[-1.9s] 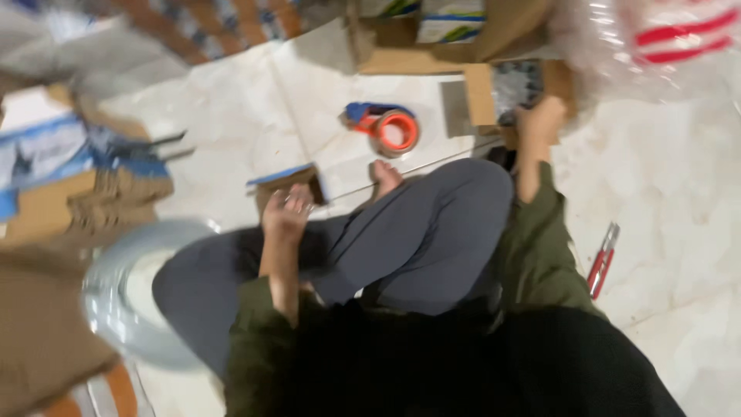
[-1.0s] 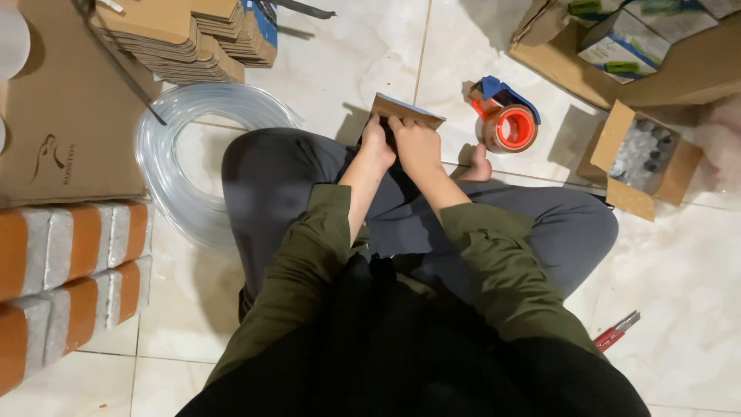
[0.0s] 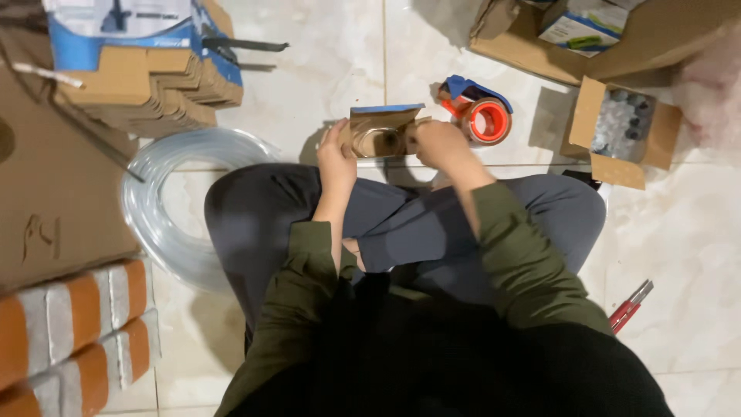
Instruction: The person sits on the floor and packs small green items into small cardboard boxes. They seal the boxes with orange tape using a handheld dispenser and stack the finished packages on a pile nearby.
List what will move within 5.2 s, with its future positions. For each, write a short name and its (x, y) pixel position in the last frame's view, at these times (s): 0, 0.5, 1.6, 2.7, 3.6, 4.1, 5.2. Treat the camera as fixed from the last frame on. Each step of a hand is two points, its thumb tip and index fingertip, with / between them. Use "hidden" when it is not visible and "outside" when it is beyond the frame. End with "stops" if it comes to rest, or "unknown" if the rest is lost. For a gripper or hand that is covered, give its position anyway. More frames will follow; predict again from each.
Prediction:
small blue cardboard box: (383, 132) (413, 109) (433, 111) (410, 136) stops
white, blue and green product box: (582, 28) (598, 19) (500, 85) (373, 161) (377, 152) (395, 176) (317, 141)
green aquarium pump: hidden hidden hidden (364, 162) (388, 170) (409, 181) (396, 194)
small black plastic fitting: (390, 139) (417, 123) (423, 124) hidden hidden hidden hidden
left hand: (346, 147)/(345, 120) (375, 127)/(367, 113) (408, 161)/(388, 101) (383, 212)/(363, 131) (371, 175)/(365, 123) (391, 210)/(400, 145) (262, 117)/(244, 89)
right hand: (418, 154)/(422, 145) (566, 45)/(573, 12) (495, 117)/(531, 36) (434, 165)/(450, 145) (387, 203)/(410, 196) (412, 173)/(413, 161) (387, 186)/(408, 184)

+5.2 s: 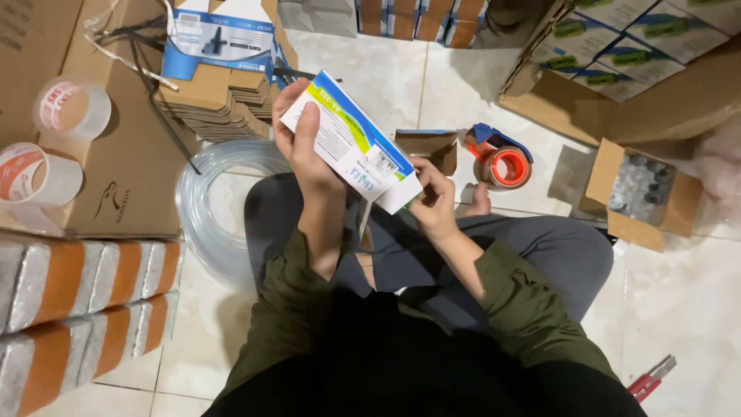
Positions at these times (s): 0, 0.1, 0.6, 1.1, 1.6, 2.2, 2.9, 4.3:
small blue cardboard box: (428, 151) (428, 151) (428, 151) (428, 151) (428, 151) (427, 130) (404, 97) (419, 141)
white, blue and green product box: (348, 139) (352, 134) (349, 127) (331, 144) (366, 170) (369, 179) (370, 164) hidden
green aquarium pump: (410, 204) (411, 200) (421, 171) (446, 152) (416, 156) (416, 160) (410, 150) (418, 161)
left hand: (311, 108)/(301, 88) (314, 97)/(305, 80) (304, 86)/(325, 83) (313, 133)/(325, 127) (347, 153)/(354, 150) (349, 153)/(376, 155) (340, 135)/(372, 139) (399, 147)/(403, 142)
right hand: (403, 195)/(421, 196) (411, 200)/(430, 192) (416, 196)/(420, 139) (429, 189)/(439, 120) (431, 180)/(421, 145) (424, 178)/(423, 150) (413, 167)/(396, 121) (423, 168)/(441, 150)

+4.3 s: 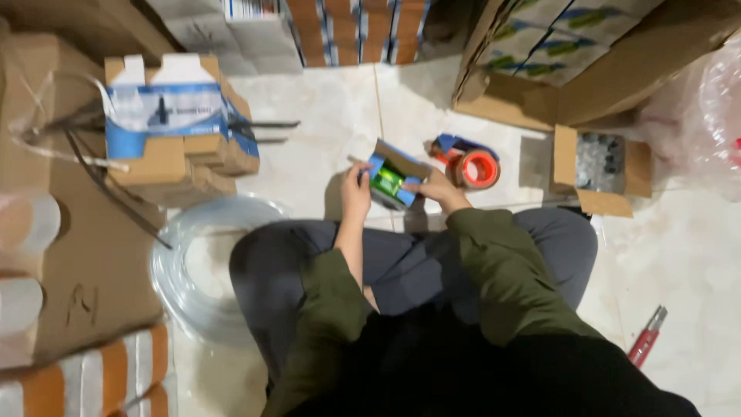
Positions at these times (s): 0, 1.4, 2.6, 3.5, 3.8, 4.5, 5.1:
small blue cardboard box: (393, 177) (395, 175) (410, 133) (355, 144) (339, 136) (345, 149) (346, 160)
blue and orange tape dispenser: (469, 162) (460, 164) (395, 179) (390, 188) (388, 186) (390, 189) (395, 199)
left hand: (367, 172)/(370, 165) (376, 197)/(384, 165) (374, 205)/(386, 159) (325, 189)/(331, 147) (366, 208)/(375, 167) (363, 208)/(375, 164) (329, 194)/(341, 153)
right hand: (395, 187)/(407, 164) (474, 161)/(475, 147) (413, 201)/(395, 163) (402, 204)/(381, 172) (401, 205)/(382, 172) (399, 207)/(378, 169) (403, 212)/(380, 181)

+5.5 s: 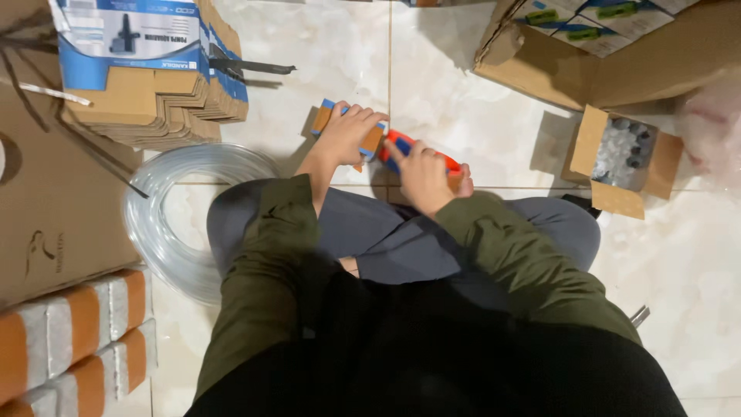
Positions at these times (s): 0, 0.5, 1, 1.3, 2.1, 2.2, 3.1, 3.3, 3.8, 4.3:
small blue cardboard box: (350, 131) (379, 123) (380, 133) (398, 77) outside outside hidden hidden hidden hidden
blue and orange tape dispenser: (417, 156) (485, 144) (488, 133) stops
small blue cardboard box: (131, 35) (131, 35) (131, 35) (131, 35) (128, 16) (125, 10) (400, 143) (390, 174) (387, 180) (389, 194)
left hand: (359, 164)/(384, 120) (395, 152)/(387, 139) (386, 155)/(379, 120) (292, 70)/(224, 17) (209, 62)/(189, 52) (195, 54)/(178, 49) (323, 104)/(321, 101) (363, 143)/(336, 83) (365, 147)/(370, 127) (369, 175)/(364, 131)
right hand: (410, 170)/(388, 143) (492, 141)/(476, 114) (405, 160)/(391, 118) (415, 131)/(428, 79) outside outside (452, 139)/(456, 109) (409, 171)/(400, 143) (390, 166)/(393, 152) (391, 183)/(392, 179)

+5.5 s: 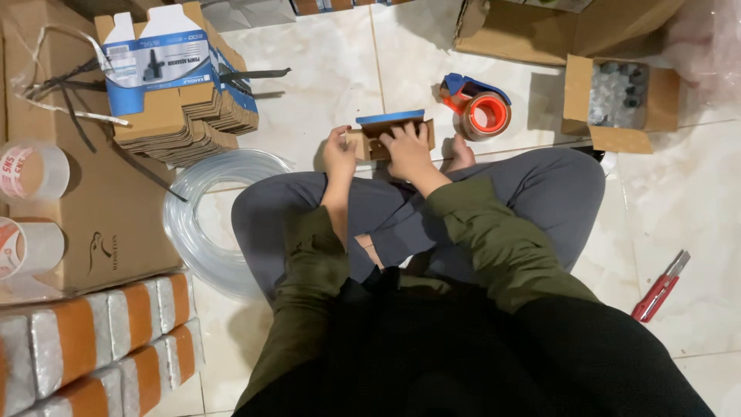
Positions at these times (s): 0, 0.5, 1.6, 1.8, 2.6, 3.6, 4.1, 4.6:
small blue cardboard box: (391, 137) (382, 122) (396, 125) (396, 125) (396, 125) (396, 125) (396, 125) (409, 127)
short clear plastic tube: hidden hidden (224, 177) (263, 180) (385, 196) (424, 144) (405, 132) hidden
left hand: (352, 141)/(349, 129) (356, 142)/(348, 131) (228, 178)/(225, 180) (230, 181)/(236, 180) (392, 212)/(384, 203) (405, 149)/(410, 137) (397, 124)/(388, 129) (374, 133)/(368, 120)
right hand: (394, 166)/(384, 141) (396, 127)/(394, 98) (363, 160)/(355, 158) (342, 174)/(331, 163) (373, 171)/(375, 157) (474, 129)/(433, 152) (402, 130)/(416, 140) (394, 140)/(396, 138)

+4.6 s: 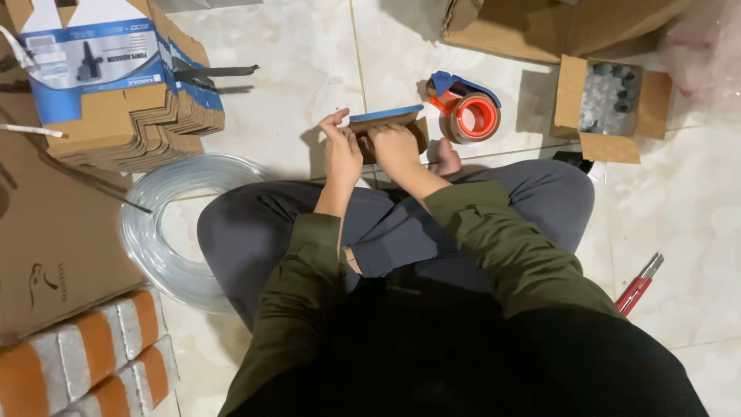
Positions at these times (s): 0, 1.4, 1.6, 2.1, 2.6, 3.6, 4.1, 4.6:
small blue cardboard box: (387, 132) (388, 130) (390, 135) (402, 135) (400, 138) (407, 133) stops
small black plastic fitting: hidden hidden hidden hidden (575, 67) (400, 142) stops
left hand: (349, 136)/(342, 124) (365, 140)/(371, 119) (359, 147)/(371, 123) (367, 148)/(383, 123) (364, 150)/(382, 124) (371, 141)/(394, 118) stops
right hand: (372, 141)/(373, 138) (421, 129)/(415, 119) (571, 87)/(568, 78) (613, 111)/(637, 96) (578, 74)/(583, 58) outside outside outside

